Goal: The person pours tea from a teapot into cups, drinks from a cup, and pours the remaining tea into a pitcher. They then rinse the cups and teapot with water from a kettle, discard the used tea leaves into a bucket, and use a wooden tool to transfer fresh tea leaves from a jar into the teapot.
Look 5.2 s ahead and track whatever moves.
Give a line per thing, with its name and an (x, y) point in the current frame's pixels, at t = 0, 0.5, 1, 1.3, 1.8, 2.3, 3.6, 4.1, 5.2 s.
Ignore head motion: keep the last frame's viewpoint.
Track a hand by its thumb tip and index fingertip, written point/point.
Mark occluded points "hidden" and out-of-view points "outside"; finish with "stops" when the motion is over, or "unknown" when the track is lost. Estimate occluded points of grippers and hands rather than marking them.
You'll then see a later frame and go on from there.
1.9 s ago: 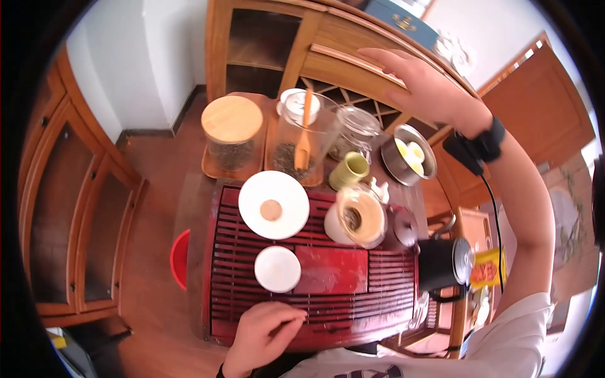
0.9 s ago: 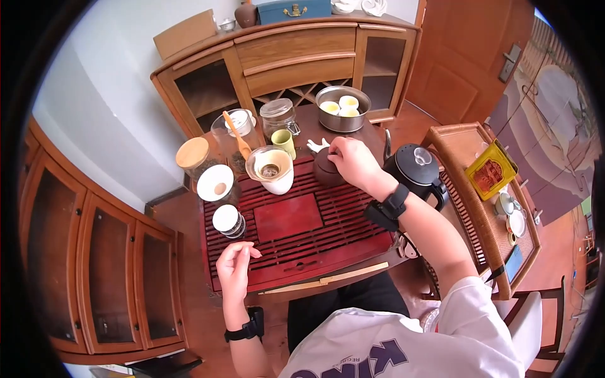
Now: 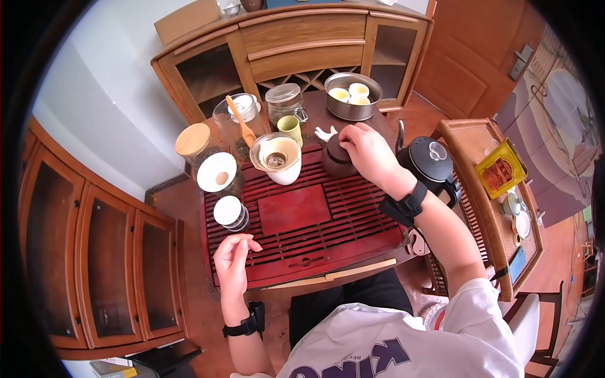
small dark teacup with white interior: (228, 211) (228, 211) (228, 211) (228, 210) (220, 214) (290, 219) (278, 212) stops
small dark teacup with white interior: (235, 220) (235, 220) (235, 220) (235, 220) (235, 220) (235, 220) (228, 212) (345, 225) (330, 205)
left hand: (244, 240)/(250, 236) (244, 239)/(250, 235) (241, 242)/(241, 240) (238, 226)/(207, 207) (238, 219)/(215, 206) (298, 232)/(285, 207) (240, 220)/(225, 207) (344, 241)/(335, 213) (300, 246)/(261, 208)
right hand: (342, 143)/(344, 141) (340, 151)/(340, 142) (359, 167)/(364, 158) (355, 166)/(363, 174) (357, 161)/(363, 177) (356, 160)/(358, 175) (357, 160)/(362, 176) (355, 161)/(356, 175) (355, 154)/(367, 175)

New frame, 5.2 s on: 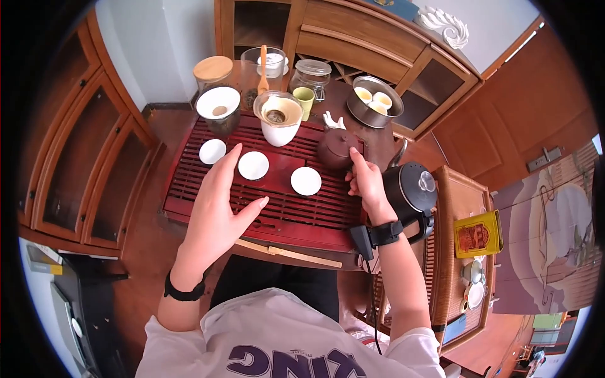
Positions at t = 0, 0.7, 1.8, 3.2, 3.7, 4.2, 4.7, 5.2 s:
brown clay teapot: (338, 150) (341, 157) (301, 169) (335, 168) (320, 161) (280, 160) (320, 167) (318, 151)
brown clay teapot lid: (341, 143) (347, 149) (297, 164) (326, 174) (309, 171) (272, 172) (311, 179) (310, 166)
small dark teacup with white interior: (253, 165) (254, 166) (267, 178) (271, 180) stops
left hand: (259, 201)/(242, 147) (260, 184)/(242, 149) (268, 197)/(258, 163) stops
right hand: (351, 147)/(352, 173) (362, 159)/(362, 185) (311, 162)/(338, 184) (342, 177)/(372, 177) (327, 176)/(355, 172) (292, 179)/(313, 169) (330, 185)/(349, 177) (333, 177)/(355, 171)

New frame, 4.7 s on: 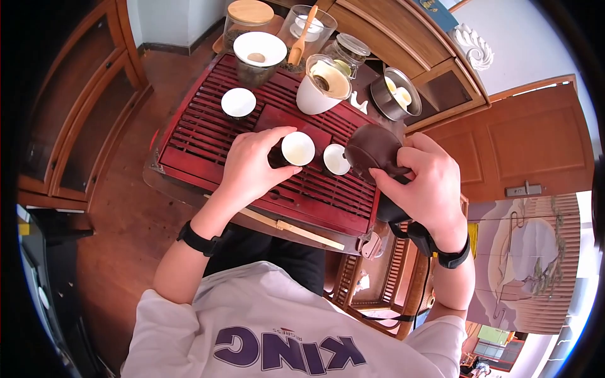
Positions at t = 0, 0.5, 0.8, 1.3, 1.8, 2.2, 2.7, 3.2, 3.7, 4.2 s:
brown clay teapot: (373, 153) (384, 139) (373, 140) (341, 135) (365, 148) (376, 153) (372, 149) (375, 148) (381, 154) (382, 142)
brown clay teapot lid: (362, 163) (372, 152) (360, 155) (327, 155) (354, 164) (365, 166) (359, 162) (364, 157) (372, 157) (371, 146)
small dark teacup with white interior: (238, 103) (238, 103) (238, 103) (238, 103) (238, 103) (238, 103) (238, 103) (238, 103) (241, 109) (258, 135)
left hand: (291, 169)/(294, 130) (290, 168)/(293, 131) (290, 168)/(293, 130) (294, 168)/(292, 131) (291, 169)/(293, 131) (290, 165)/(292, 125) (278, 150)/(277, 126) (242, 132)/(228, 83) (247, 125)/(235, 92) (262, 150)/(251, 116)
right hand: (379, 174)/(401, 172) (391, 169)/(418, 171) (380, 172)/(406, 168) (353, 165)/(378, 162) (372, 176)/(394, 174) (381, 180)/(402, 179) (378, 173)/(398, 171) (382, 162)/(406, 165) (384, 160)/(409, 159) (384, 147)/(410, 144)

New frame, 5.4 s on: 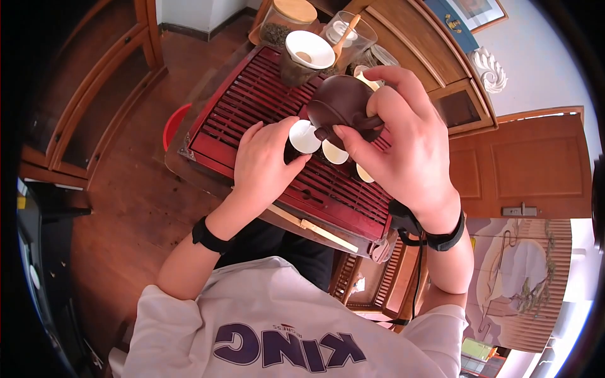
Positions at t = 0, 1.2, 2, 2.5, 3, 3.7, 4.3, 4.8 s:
brown clay teapot: (344, 111) (414, 163) (422, 161) (373, 136) (341, 120) (357, 129) (365, 128) (376, 135)
brown clay teapot lid: (326, 122) (402, 171) (408, 169) (358, 139) (324, 125) (350, 121) (366, 120) (384, 124)
right hand: (348, 128)/(378, 120) (417, 179)/(438, 180) (424, 176)/(450, 178) (372, 139)/(399, 131) (339, 122)/(372, 113) (368, 116)/(385, 130) (379, 128)/(387, 113) (383, 159)/(392, 125)

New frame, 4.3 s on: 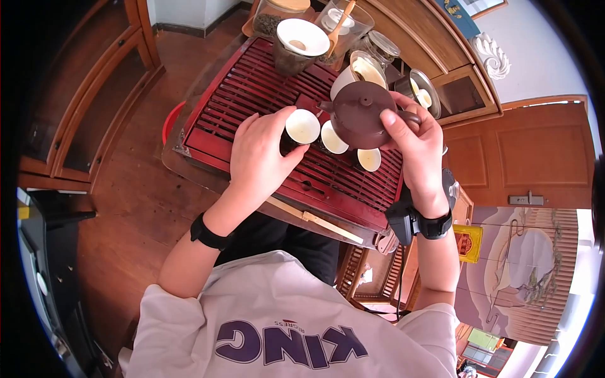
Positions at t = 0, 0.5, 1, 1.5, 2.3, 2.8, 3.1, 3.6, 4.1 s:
brown clay teapot: (364, 114) (375, 121) (409, 158) (389, 204) (382, 196) (395, 185) (394, 147) (353, 123) (343, 113)
brown clay teapot lid: (364, 106) (383, 109) (427, 152) (400, 202) (398, 194) (407, 178) (399, 137) (348, 117) (333, 109)
left hand: (301, 145)/(295, 109) (302, 146)/(295, 107) (343, 193)/(336, 139) (387, 248)/(376, 173) (378, 243)/(367, 162) (337, 210)/(340, 151) (295, 146)/(281, 98) (296, 150)/(287, 106) (296, 148)/(287, 110)
right hand: (378, 114)/(387, 99) (383, 146)/(393, 111) (428, 180)/(430, 190) (395, 250)/(413, 214) (384, 236)/(407, 172) (395, 215)/(417, 161) (390, 170)/(415, 125) (352, 151)/(369, 98) (351, 142)/(353, 83)

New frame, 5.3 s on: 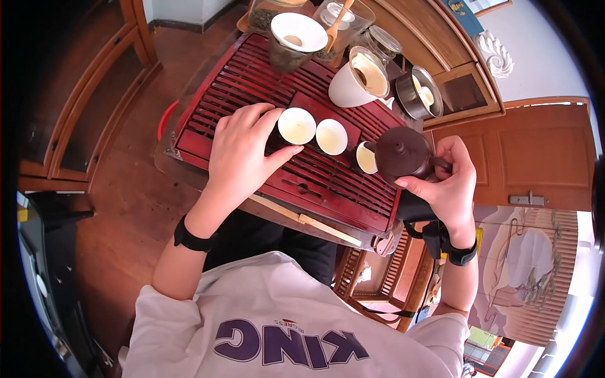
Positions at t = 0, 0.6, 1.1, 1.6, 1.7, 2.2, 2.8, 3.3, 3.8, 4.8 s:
brown clay teapot: (404, 157) (418, 159) (388, 132) (350, 108) (342, 106) (347, 98) (373, 110) (398, 132) (417, 156) (344, 112)
brown clay teapot lid: (400, 152) (410, 156) (375, 133) (333, 118) (327, 117) (332, 122) (359, 135) (385, 152) (405, 170) (332, 138)
right hand: (398, 179)/(436, 158) (410, 186)/(447, 168) (386, 171)/(420, 138) (361, 159)/(384, 120) (357, 158)/(377, 119) (368, 143)/(391, 128) (400, 151)/(425, 149) (428, 169)/(434, 164) (434, 187)/(447, 180) (366, 137)/(373, 130)

